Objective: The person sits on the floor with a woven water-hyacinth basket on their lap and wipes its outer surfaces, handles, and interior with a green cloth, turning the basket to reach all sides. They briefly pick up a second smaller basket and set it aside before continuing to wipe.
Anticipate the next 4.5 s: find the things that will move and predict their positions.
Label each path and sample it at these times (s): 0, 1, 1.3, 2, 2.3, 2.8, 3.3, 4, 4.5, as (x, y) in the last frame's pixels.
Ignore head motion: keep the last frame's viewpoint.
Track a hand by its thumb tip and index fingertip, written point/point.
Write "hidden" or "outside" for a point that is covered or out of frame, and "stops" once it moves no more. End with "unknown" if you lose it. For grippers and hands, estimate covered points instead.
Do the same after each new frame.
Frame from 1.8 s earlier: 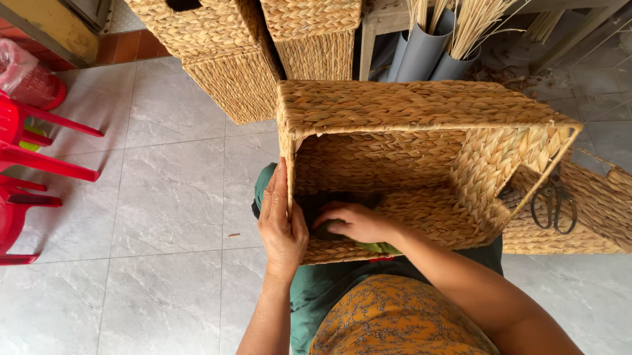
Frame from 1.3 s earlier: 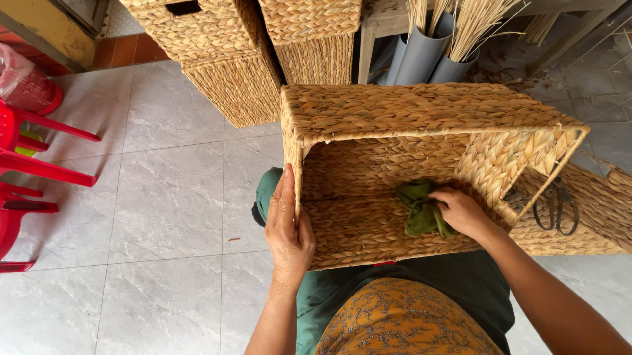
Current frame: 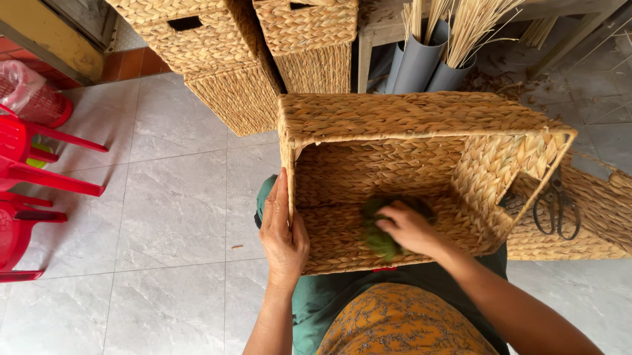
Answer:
large woven rectangular basket: (411, 181) (409, 181) (402, 183) (387, 184) (395, 187) (397, 184) (394, 182) (396, 184) (400, 186)
green cloth: (387, 223) (378, 218) (334, 220) (392, 206) (311, 166) (422, 159) (348, 158) (366, 162) (398, 177)
left hand: (288, 213)/(284, 172) (290, 211)/(286, 173) (284, 213)/(281, 175) (280, 209)/(272, 176) (283, 214)/(277, 182) stops
right hand: (381, 226)/(377, 219) (369, 225)/(364, 215) (327, 241)/(315, 229) (394, 182)/(395, 171) (321, 189)/(307, 169) (438, 156)/(436, 127) (346, 163)/(319, 148) (356, 182)/(335, 174) (404, 199)/(378, 202)

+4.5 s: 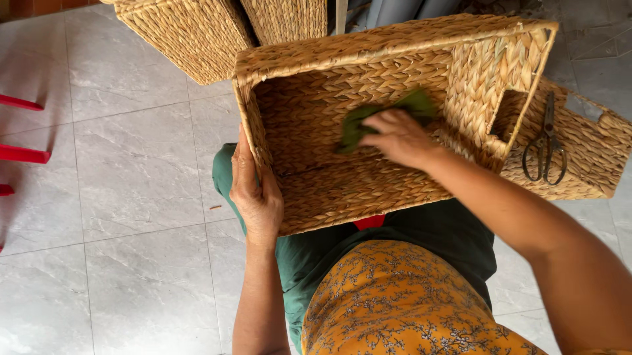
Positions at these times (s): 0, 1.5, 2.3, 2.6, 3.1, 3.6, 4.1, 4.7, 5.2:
large woven rectangular basket: (387, 125) (388, 120) (381, 124) (380, 123) (370, 127) (358, 131) (350, 135) (347, 134) (334, 139)
green cloth: (380, 118) (387, 139) (410, 111) (370, 115) (365, 94) (362, 113) (308, 173) stops
left hand: (256, 167)/(245, 125) (262, 166)/(249, 121) (258, 170)/(243, 129) (256, 167)/(243, 128) (254, 181)/(238, 136) (250, 186)/(233, 144) (247, 189)/(229, 155) (240, 190)/(221, 153) (371, 153)/(390, 138)
right hand: (387, 142)/(360, 146) (400, 149)/(385, 146) (422, 121)/(426, 99) (373, 133)/(367, 101) (383, 85)/(368, 78) (359, 132)/(357, 122) (387, 144)/(380, 148) (384, 156)/(386, 156) (386, 150)/(386, 146)

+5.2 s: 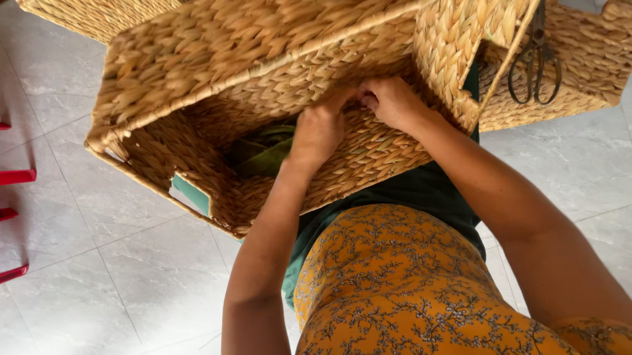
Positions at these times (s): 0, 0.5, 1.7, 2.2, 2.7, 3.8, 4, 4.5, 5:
black metal scissors: (535, 54) (535, 54) (430, 152) (400, 135) (396, 137) (392, 134) (391, 134) (395, 136) (396, 135)
left hand: (337, 107)/(354, 86) (339, 112)/(349, 99) (338, 118)/(338, 114) (346, 103)/(353, 86) (345, 105)/(353, 87) (347, 103)/(352, 90) (346, 103)/(353, 89) (348, 102)/(354, 87) (343, 102)/(348, 85)
right hand: (361, 98)/(359, 93) (547, 83)/(552, 70) (437, 192)/(436, 138) (403, 152)/(406, 120) (397, 155)/(401, 123) (392, 147)/(394, 122) (392, 144)/(394, 121) (397, 147)/(397, 124) (397, 148)/(395, 123)

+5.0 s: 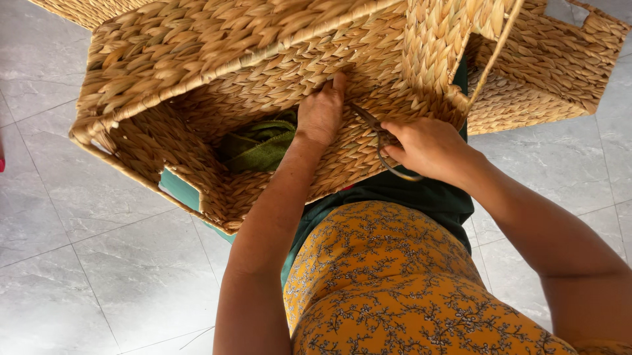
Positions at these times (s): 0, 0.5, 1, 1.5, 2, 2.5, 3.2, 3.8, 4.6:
large woven rectangular basket: (286, 99) (280, 96) (293, 88) (316, 64) (306, 70) (296, 71) (281, 83) stops
green cloth: (257, 144) (257, 144) (257, 144) (257, 144) (276, 130) (326, 54) (399, 63) (419, 6) (412, 28)
black metal scissors: (383, 138) (608, 89) (534, 59) (539, 61) stops
left hand: (330, 102)/(336, 85) (326, 90)/(333, 91) (368, 160)/(376, 157) (381, 182)/(393, 177) (277, 135)/(277, 102) (326, 50)/(300, 32) (396, 81)/(381, 44) (411, 61)/(412, 22) (409, 73)/(406, 34)
right hand: (383, 151)/(382, 126) (603, 91)/(613, 66) (521, 85)/(532, 69) (447, 61)/(460, 27) (443, 68)/(455, 35) (438, 72)/(450, 40) (432, 80)/(441, 47) (434, 81)/(442, 50) (438, 77)/(443, 46)

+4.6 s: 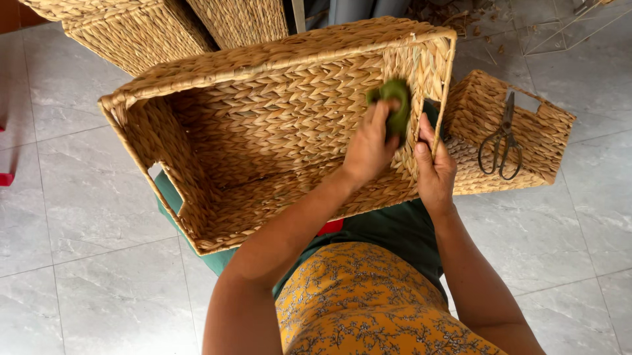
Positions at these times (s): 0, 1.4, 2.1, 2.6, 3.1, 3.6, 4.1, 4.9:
large woven rectangular basket: (288, 133) (288, 135) (283, 136) (282, 135) (281, 134) (304, 127) (328, 111) (329, 96)
green cloth: (394, 106) (394, 92) (399, 98) (396, 147) (385, 105) (400, 149) (385, 144) (401, 138)
left hand: (395, 138)/(393, 108) (395, 105)/(374, 61) (401, 104)/(392, 76) (396, 162)/(387, 129) (383, 129)/(371, 88) (395, 176)/(389, 146) (395, 153)/(386, 137) (282, 187)/(286, 181)
right hand: (419, 144)/(423, 121) (419, 146)/(423, 123) (425, 149)/(423, 127) (428, 148)/(425, 125) (431, 145)/(427, 124) (431, 141)/(434, 118) (393, 161)/(408, 126) (407, 149)/(416, 137)

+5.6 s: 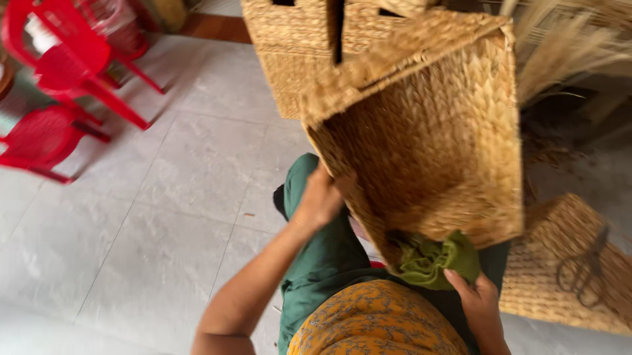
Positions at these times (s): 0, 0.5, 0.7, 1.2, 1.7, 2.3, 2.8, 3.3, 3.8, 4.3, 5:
large woven rectangular basket: (420, 138) (456, 160) (458, 169) (447, 187) (443, 188) (431, 185) (420, 187) (411, 190) (413, 190) (426, 187) (409, 179)
green cloth: (436, 260) (450, 296) (484, 307) (434, 244) (407, 234) (379, 252) (458, 222) (372, 247) (433, 229) (394, 246) (475, 231)
left hand: (349, 174)/(343, 155) (422, 88)/(404, 49) (461, 84)/(481, 48) (478, 189)/(524, 150) (322, 202)/(301, 156) (314, 186)/(299, 146) (310, 198)/(289, 160) (303, 197)/(279, 159) (302, 198)/(277, 161) (314, 195)/(297, 159) (321, 193)/(307, 153)
right hand: (448, 273)/(447, 266) (474, 317)/(468, 296) (491, 328)/(500, 288) (441, 253)/(447, 220) (408, 235)/(410, 210) (343, 228)/(332, 214) (462, 217)/(456, 198) (325, 234)/(315, 216) (440, 225)/(435, 207) (372, 234)/(366, 221) (471, 213)/(478, 199)

